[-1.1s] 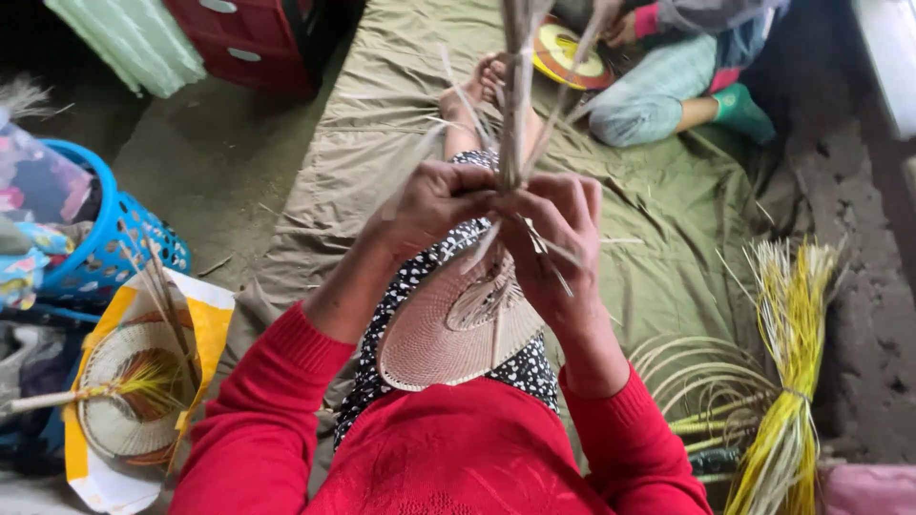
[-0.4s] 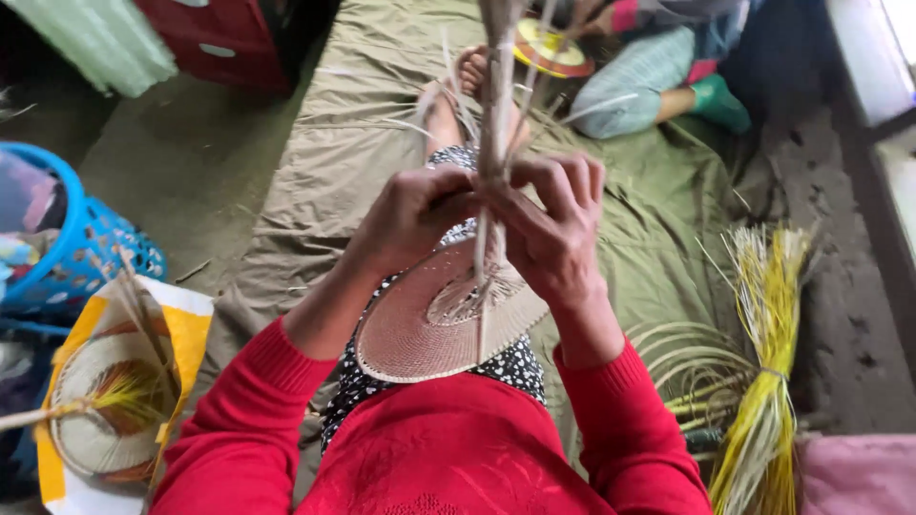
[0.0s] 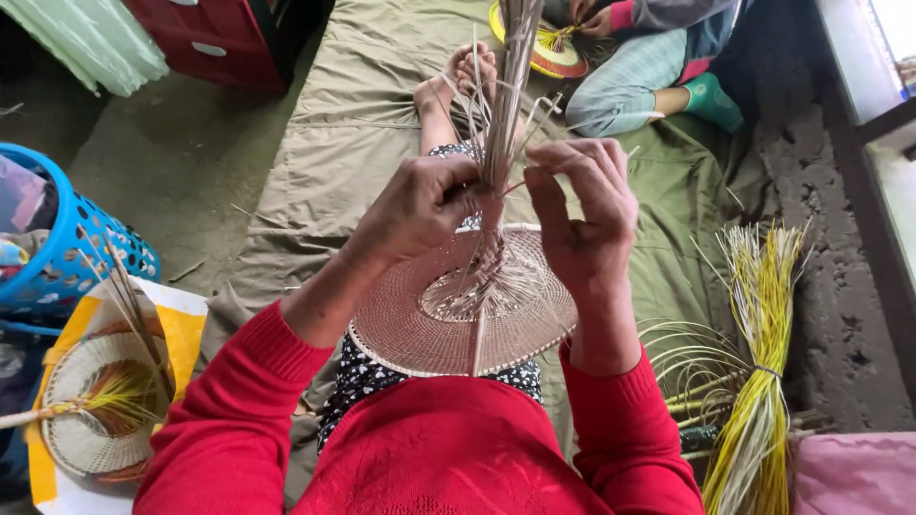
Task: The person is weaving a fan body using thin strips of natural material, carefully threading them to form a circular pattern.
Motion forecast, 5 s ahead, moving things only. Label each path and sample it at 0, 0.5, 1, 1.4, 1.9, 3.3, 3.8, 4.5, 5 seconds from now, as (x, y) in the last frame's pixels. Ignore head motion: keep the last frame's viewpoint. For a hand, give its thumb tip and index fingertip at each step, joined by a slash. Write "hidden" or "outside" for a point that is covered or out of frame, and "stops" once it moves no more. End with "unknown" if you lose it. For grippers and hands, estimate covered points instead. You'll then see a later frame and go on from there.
brown round woven fan with straw handle: (479, 279) (479, 273) (478, 274) (488, 276) (484, 278) (527, 262) (504, 276) stops
left hand: (488, 196)/(478, 205) (488, 190)/(480, 200) (492, 185)/(471, 212) (501, 209)/(489, 213) (499, 200)/(490, 211) (515, 175)/(531, 168) (495, 203)/(522, 186) (505, 202)/(507, 208) (491, 205)/(497, 195)
right hand: (528, 160)/(528, 160) (502, 213)/(504, 216) (488, 244)/(485, 244) (496, 150)/(498, 163) (499, 179)/(506, 169) (580, 260)/(584, 222) (533, 277)/(534, 234) (512, 210)/(504, 195) (510, 217)/(501, 199)

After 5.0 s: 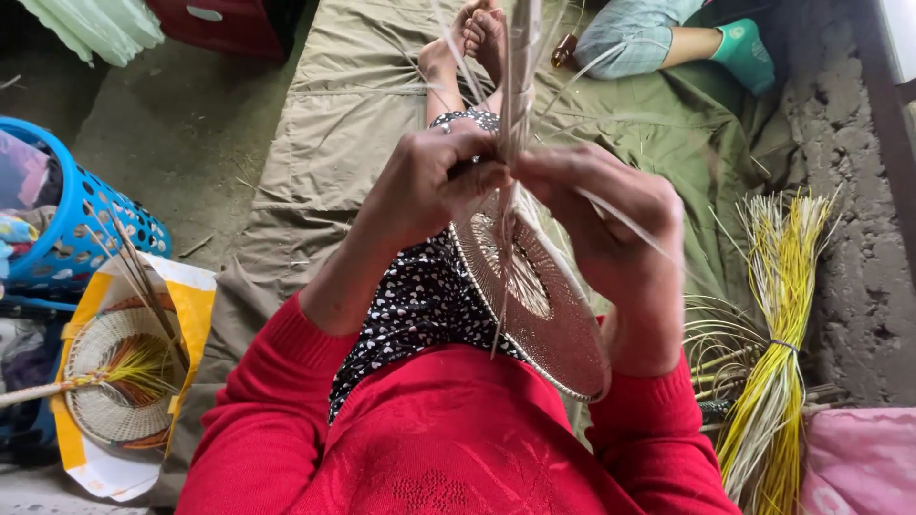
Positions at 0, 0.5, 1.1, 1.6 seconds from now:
brown round woven fan with straw handle: (515, 255) (500, 248) (492, 251) (501, 255)
left hand: (508, 174)/(514, 164) (469, 168)/(458, 182) (472, 160)/(458, 186) (486, 164)/(464, 166)
right hand: (528, 186)/(519, 165) (488, 185)/(497, 153) (468, 191)/(457, 193) (482, 132)/(480, 118)

